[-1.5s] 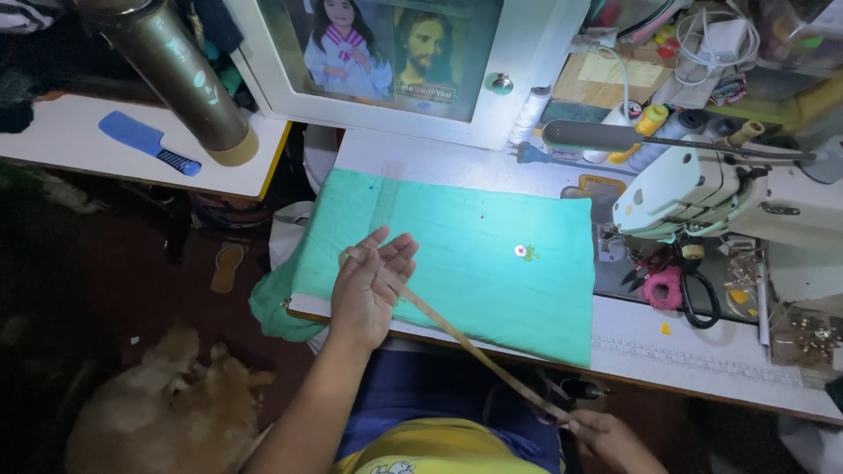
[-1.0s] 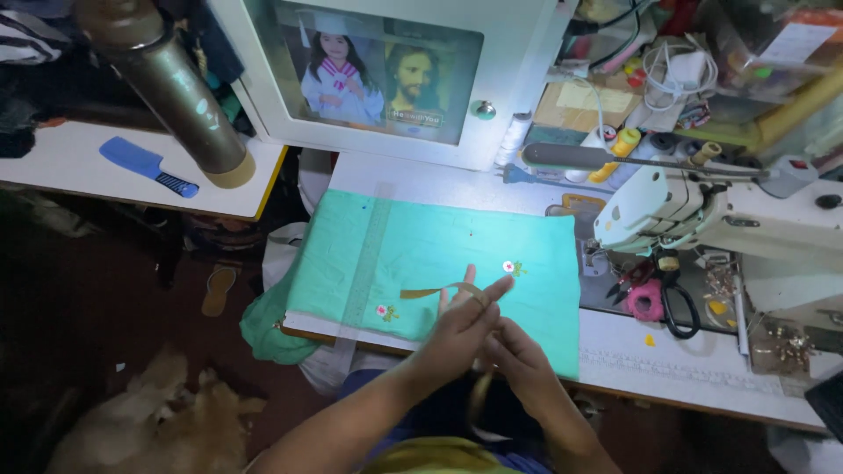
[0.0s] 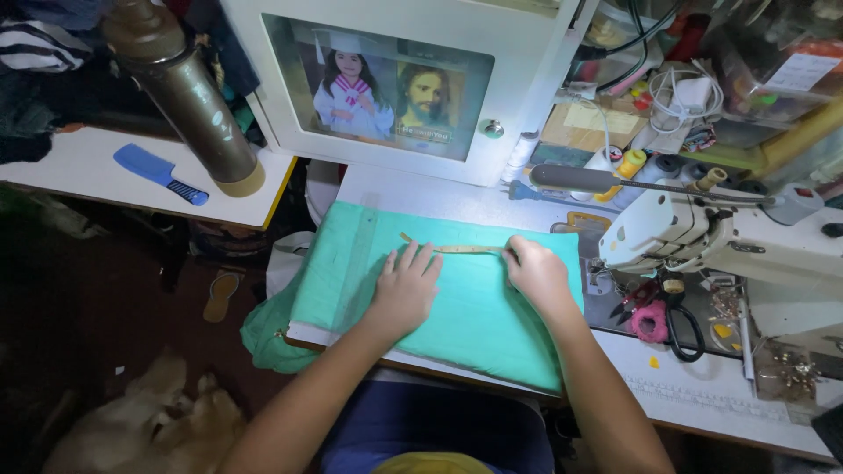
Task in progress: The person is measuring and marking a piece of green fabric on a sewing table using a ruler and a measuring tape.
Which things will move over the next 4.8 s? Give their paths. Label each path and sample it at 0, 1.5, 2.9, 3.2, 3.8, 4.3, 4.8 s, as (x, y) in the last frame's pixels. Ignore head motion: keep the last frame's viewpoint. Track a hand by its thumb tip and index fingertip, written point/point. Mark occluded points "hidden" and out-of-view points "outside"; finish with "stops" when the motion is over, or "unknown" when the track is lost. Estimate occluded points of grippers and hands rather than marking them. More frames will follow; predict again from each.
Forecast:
beige measuring tape: (469, 249) (474, 243) (502, 263) stops
left hand: (433, 289)/(438, 258) (449, 267)/(419, 232) (440, 285)/(417, 246) stops
right hand: (507, 257)/(508, 256) (503, 253)/(504, 248) (585, 286)/(581, 288) stops

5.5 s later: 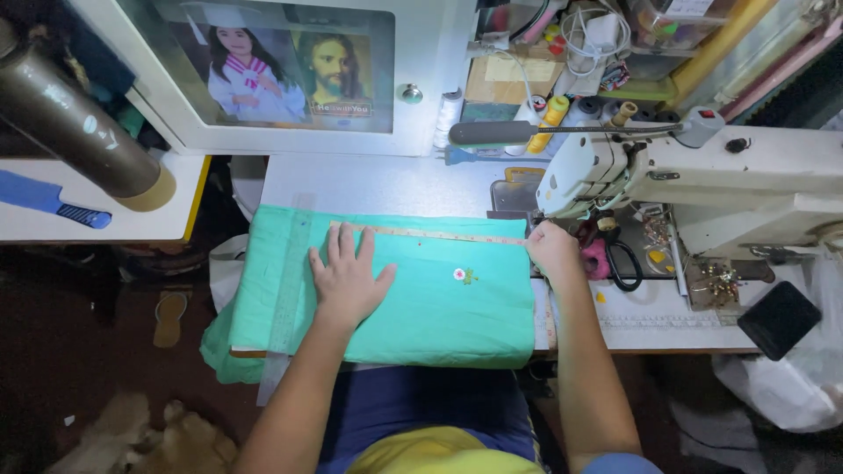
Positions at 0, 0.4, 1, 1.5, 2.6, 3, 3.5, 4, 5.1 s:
beige measuring tape: (448, 236) (447, 242) (444, 293) (441, 299) (436, 303) (440, 302) (442, 301) (439, 301) (439, 338)
left hand: (392, 266)/(367, 232) (395, 266)/(367, 238) (392, 308)/(361, 278) (393, 325)/(366, 292) (391, 327)/(366, 293) (392, 326)/(366, 294) (398, 330)/(375, 294) (398, 329)/(375, 295) (395, 369)/(368, 337)
right hand: (541, 239)/(531, 244) (536, 256)/(532, 256) (536, 309)/(535, 309) (535, 312)/(536, 317) (540, 317)/(538, 324) (536, 317)/(539, 319) (538, 317)/(539, 319) (539, 314)/(526, 294) (553, 345)/(545, 345)

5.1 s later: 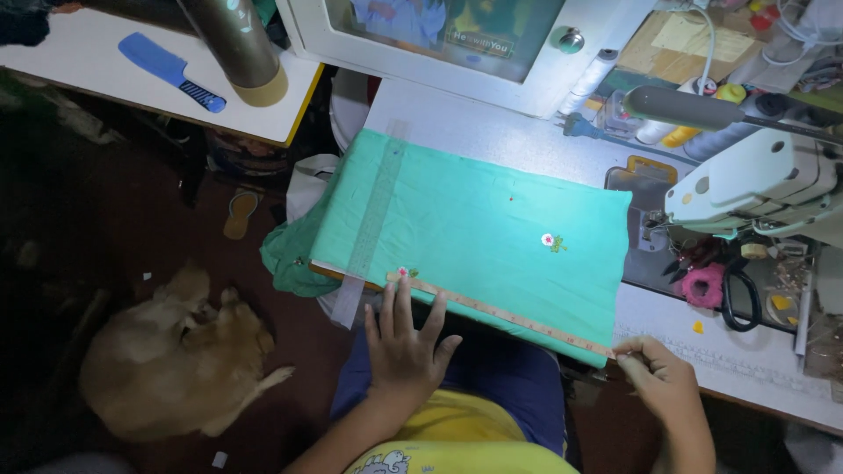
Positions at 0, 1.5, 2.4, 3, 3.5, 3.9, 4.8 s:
beige measuring tape: (507, 316) (496, 319) (499, 319) (498, 317) (494, 318) (496, 320) (458, 304)
left hand: (460, 334)/(442, 295) (447, 334)/(435, 298) (451, 335)/(432, 296) (440, 335)/(432, 297) (435, 332)/(431, 297) (435, 335)/(424, 292) (422, 322)/(414, 293)
right hand: (623, 360)/(614, 357) (611, 364)/(605, 362) (609, 367)/(609, 366) (643, 349)/(650, 338) (684, 336)/(689, 319) (690, 340)/(697, 341) (385, 277)/(385, 282)

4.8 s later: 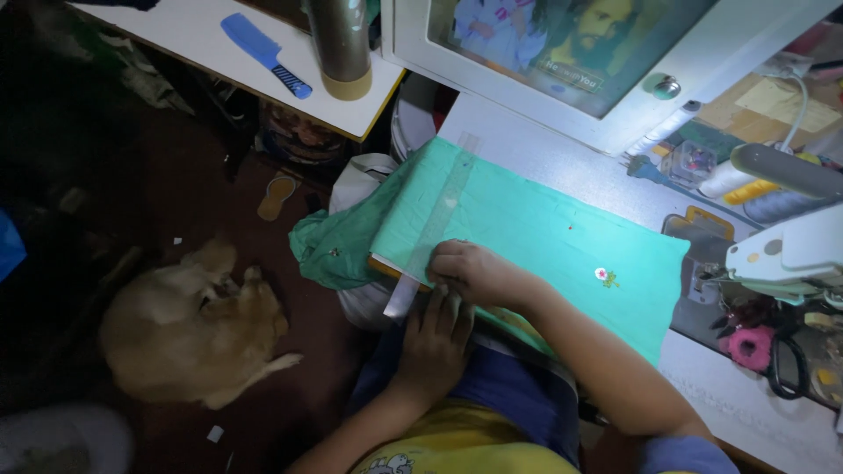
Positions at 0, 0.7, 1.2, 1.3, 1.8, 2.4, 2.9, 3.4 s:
beige measuring tape: (511, 319) (526, 328) (528, 328) (527, 327) (528, 330) (518, 341) (387, 340) (469, 393)
left hand: (473, 330)/(468, 301) (473, 334)/(469, 300) (473, 334)/(470, 300) (474, 331)/(471, 300) (487, 338)/(476, 298) (487, 329)/(483, 341) (94, 247)/(98, 260) (232, 313)/(232, 292)
right hand: (441, 280)/(441, 285) (454, 276)/(444, 285) (448, 274)/(438, 283) (447, 271)/(440, 278) (471, 259)/(460, 257) (540, 380)/(538, 386) (667, 445)/(660, 458) (600, 449)/(586, 448)

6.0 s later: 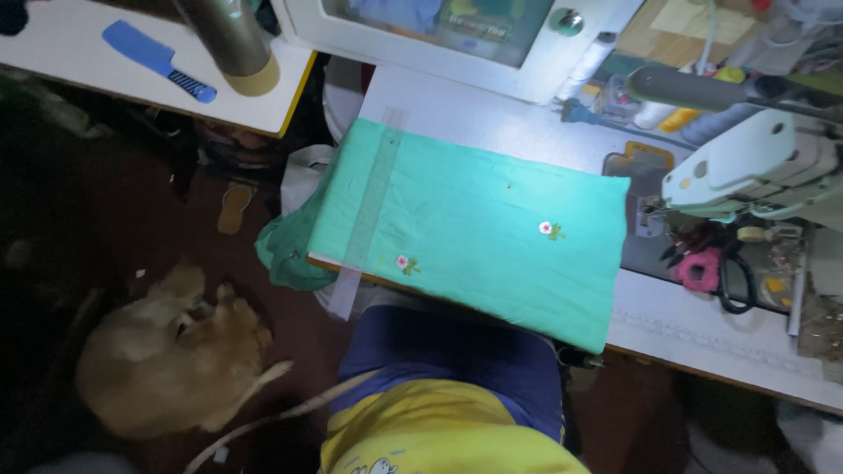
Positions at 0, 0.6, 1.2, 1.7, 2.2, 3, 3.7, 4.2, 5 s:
green fabric with embroidered flowers: (469, 230) (469, 230) (463, 201) (470, 200) (443, 194) stops
clear plastic ruler: (370, 208) (370, 208) (386, 216) (396, 224) (383, 218) stops

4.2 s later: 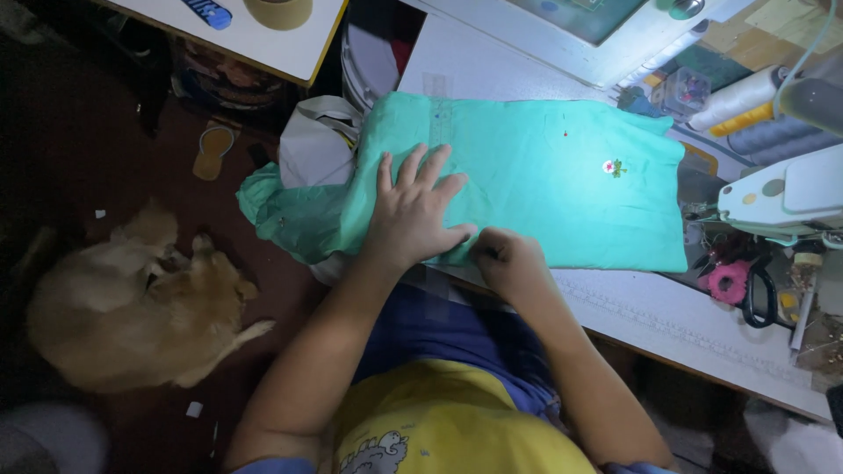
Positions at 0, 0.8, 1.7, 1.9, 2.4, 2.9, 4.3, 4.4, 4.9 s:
small yellow tailor's chalk: hidden hidden hidden hidden hidden (496, 185) (466, 160) (466, 161) (476, 165)
left hand: (469, 230)/(461, 183) (467, 254)/(472, 186) (475, 256)/(469, 183) (473, 254)/(470, 183) (474, 255)/(470, 182) (476, 224)/(469, 172) (472, 215)/(462, 153) (473, 215)/(462, 153) (470, 195)/(459, 147)
right hand: (482, 260)/(473, 255) (483, 225)/(475, 222) (482, 207)/(477, 204) (482, 211)/(473, 208) (485, 203)/(476, 200) (498, 189)/(499, 182) (471, 167)/(465, 165) (471, 170)/(466, 168) (476, 169)/(478, 165)

